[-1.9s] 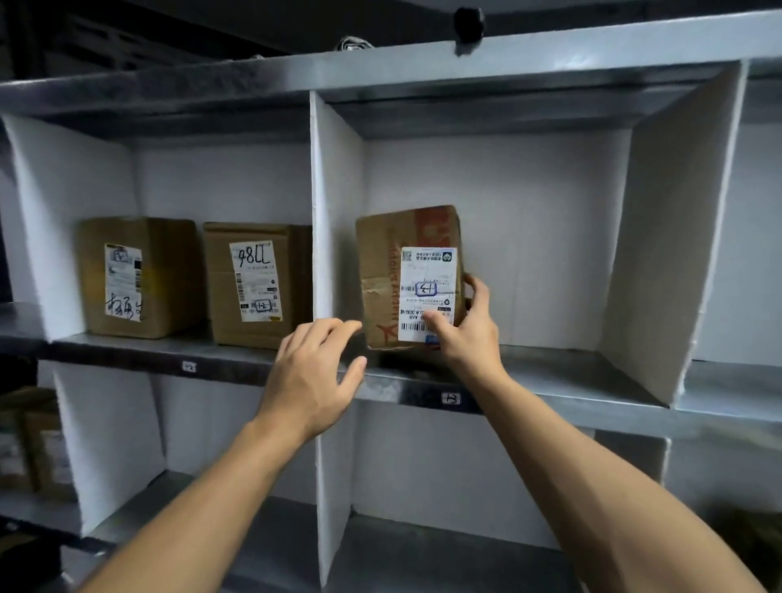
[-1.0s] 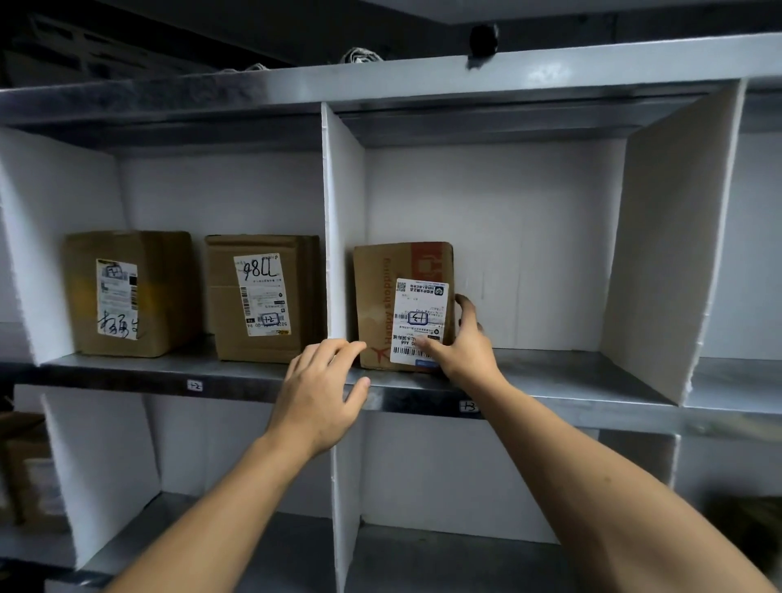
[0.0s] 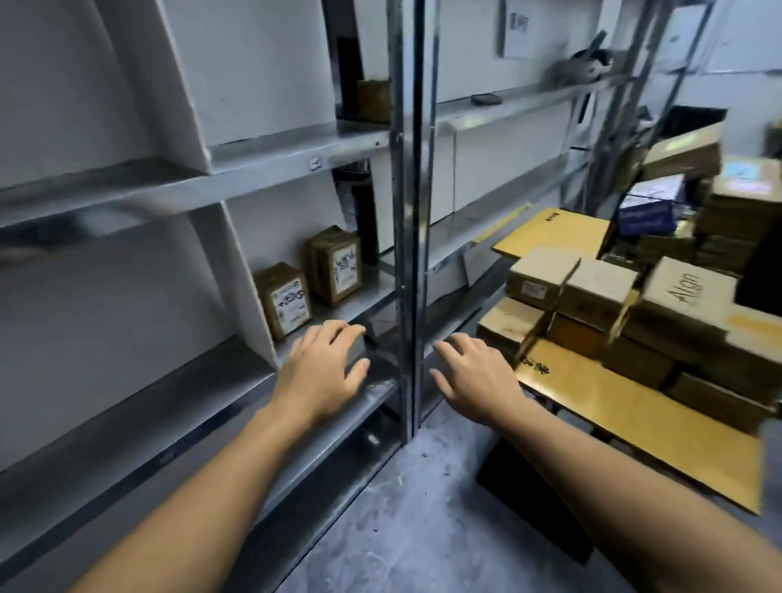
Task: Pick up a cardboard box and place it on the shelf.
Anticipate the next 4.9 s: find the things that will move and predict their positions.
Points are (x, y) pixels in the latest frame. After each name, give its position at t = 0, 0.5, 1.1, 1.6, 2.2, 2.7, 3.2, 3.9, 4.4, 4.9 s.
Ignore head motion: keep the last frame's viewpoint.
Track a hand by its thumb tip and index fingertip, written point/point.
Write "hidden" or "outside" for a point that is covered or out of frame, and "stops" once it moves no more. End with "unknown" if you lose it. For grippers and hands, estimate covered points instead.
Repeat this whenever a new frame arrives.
small plain cardboard box with white label: (511, 328) (511, 328) (511, 328) (515, 328) (555, 322) (553, 311) (553, 308) (509, 308) (414, 296) (226, 280)
left hand: (364, 358)/(360, 326) (502, 341)/(497, 319) (501, 325)/(500, 313) (501, 333)/(499, 319) (526, 321)/(523, 310) (556, 316)/(533, 296) (543, 313)/(541, 292) (518, 318)/(501, 293) (432, 317)/(407, 289) (228, 345)/(175, 288)
right hand: (429, 371)/(435, 349) (551, 367)/(554, 351) (522, 332)/(526, 324) (522, 331)/(526, 328) (569, 331)/(579, 319) (582, 320)/(579, 307) (579, 317)/(582, 306) (550, 306)/(539, 293) (452, 301)/(451, 270) (246, 306)/(272, 252)

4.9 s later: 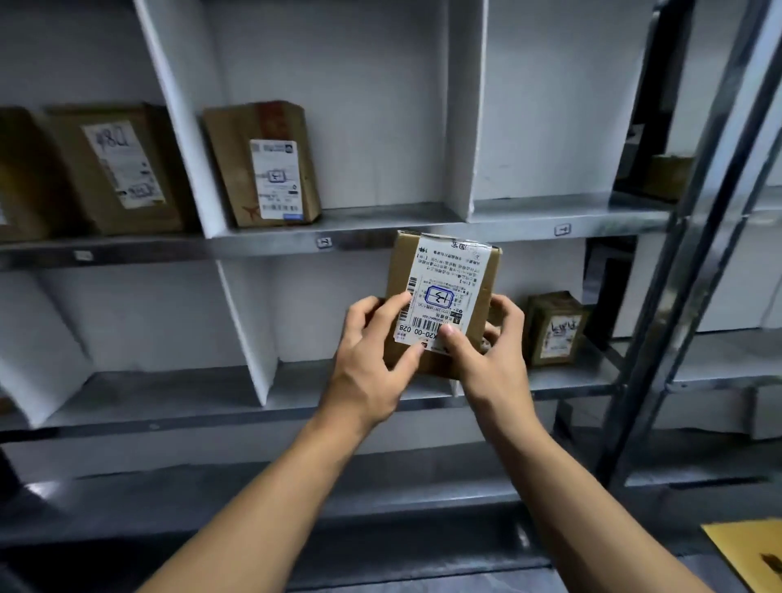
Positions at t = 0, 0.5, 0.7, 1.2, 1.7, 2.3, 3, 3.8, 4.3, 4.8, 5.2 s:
small plain cardboard box with white label: (441, 303) (390, 192) (393, 166) (385, 165) (383, 175) stops
left hand: (418, 348)/(405, 295) (346, 238)/(337, 190) (328, 225)/(325, 196) (328, 205)/(324, 181) (339, 212)/(335, 189) (317, 269)/(308, 241) (642, 444)/(644, 397) outside outside outside unknown
right hand: (442, 326)/(479, 294) (391, 209)/(431, 182) (397, 180)/(432, 153) (391, 172)/(416, 150) (388, 186)/(410, 167) (385, 261)/(394, 244) (746, 500)/(768, 478) outside outside unknown

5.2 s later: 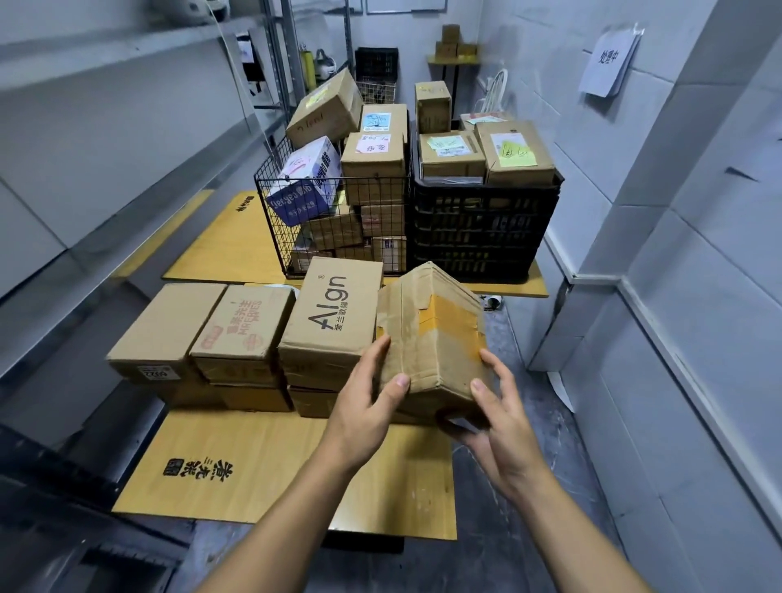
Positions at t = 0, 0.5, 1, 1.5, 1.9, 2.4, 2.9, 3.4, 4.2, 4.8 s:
cardboard box with orange tape: (431, 342) (420, 348) (403, 362) (280, 393) (10, 482) outside hidden hidden hidden hidden
left hand: (407, 377)/(390, 335) (402, 403)/(382, 347) (373, 418)/(350, 369) (270, 462)/(229, 409) outside unknown
right hand: (467, 384)/(474, 354) (436, 386)/(452, 346) (445, 405)/(440, 366) (346, 406)/(336, 370) (68, 526)/(58, 446) unknown

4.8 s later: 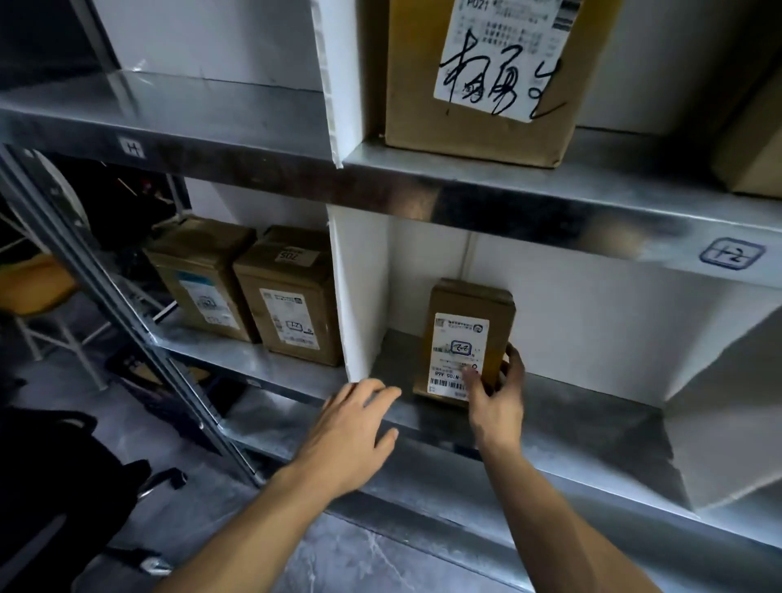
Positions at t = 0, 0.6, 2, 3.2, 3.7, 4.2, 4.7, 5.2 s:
cardboard box with orange tape: (466, 342) (445, 338) hidden hidden hidden hidden hidden hidden
left hand: (396, 421)/(398, 378) (383, 422)/(387, 380) outside unknown
right hand: (465, 365)/(502, 344) (439, 375)/(480, 343) unknown

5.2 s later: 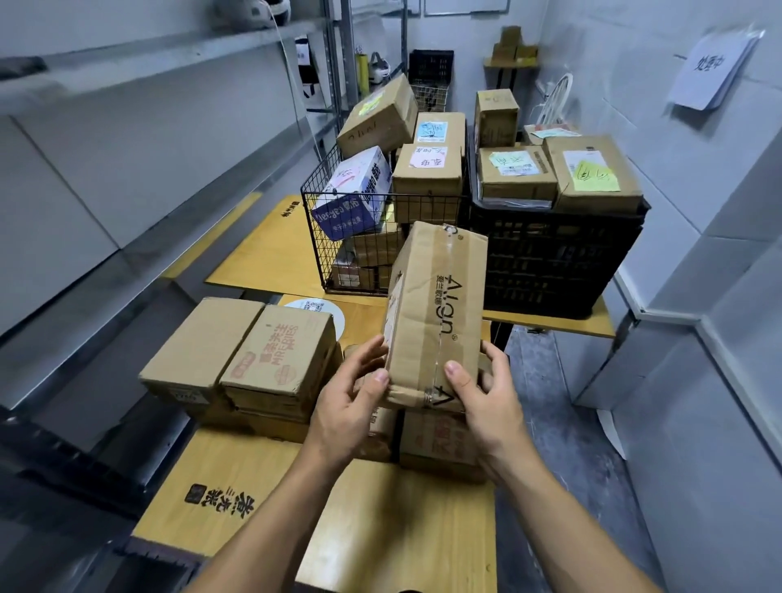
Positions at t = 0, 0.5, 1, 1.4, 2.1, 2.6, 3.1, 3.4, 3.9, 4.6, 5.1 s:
Align cardboard box: (435, 315) (395, 326) (382, 341) (364, 342) (134, 459) outside hidden hidden hidden hidden hidden
left hand: (387, 372)/(385, 335) (360, 389)/(337, 349) (361, 409)/(329, 356) (340, 419)/(304, 366) outside/(26, 556) unknown
right hand: (444, 363)/(468, 337) (441, 375)/(450, 340) (428, 381)/(445, 341) (390, 392)/(420, 338) (170, 522)/(211, 433) outside unknown

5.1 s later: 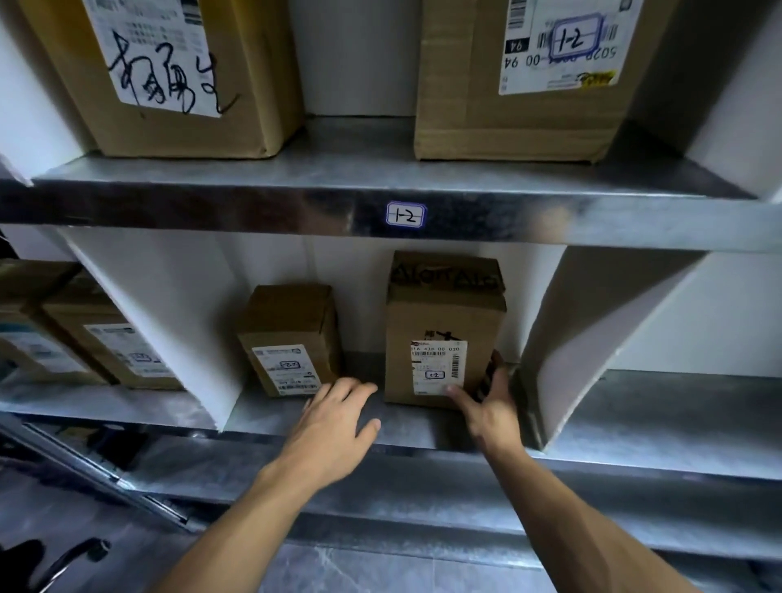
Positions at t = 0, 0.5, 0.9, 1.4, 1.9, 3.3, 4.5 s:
Align cardboard box: (444, 330) (425, 330) (425, 330) hidden hidden hidden hidden
left hand: (378, 411)/(376, 375) (470, 459)/(467, 419) outside outside outside unknown
right hand: (445, 392)/(477, 353) (537, 480)/(544, 466) outside unknown

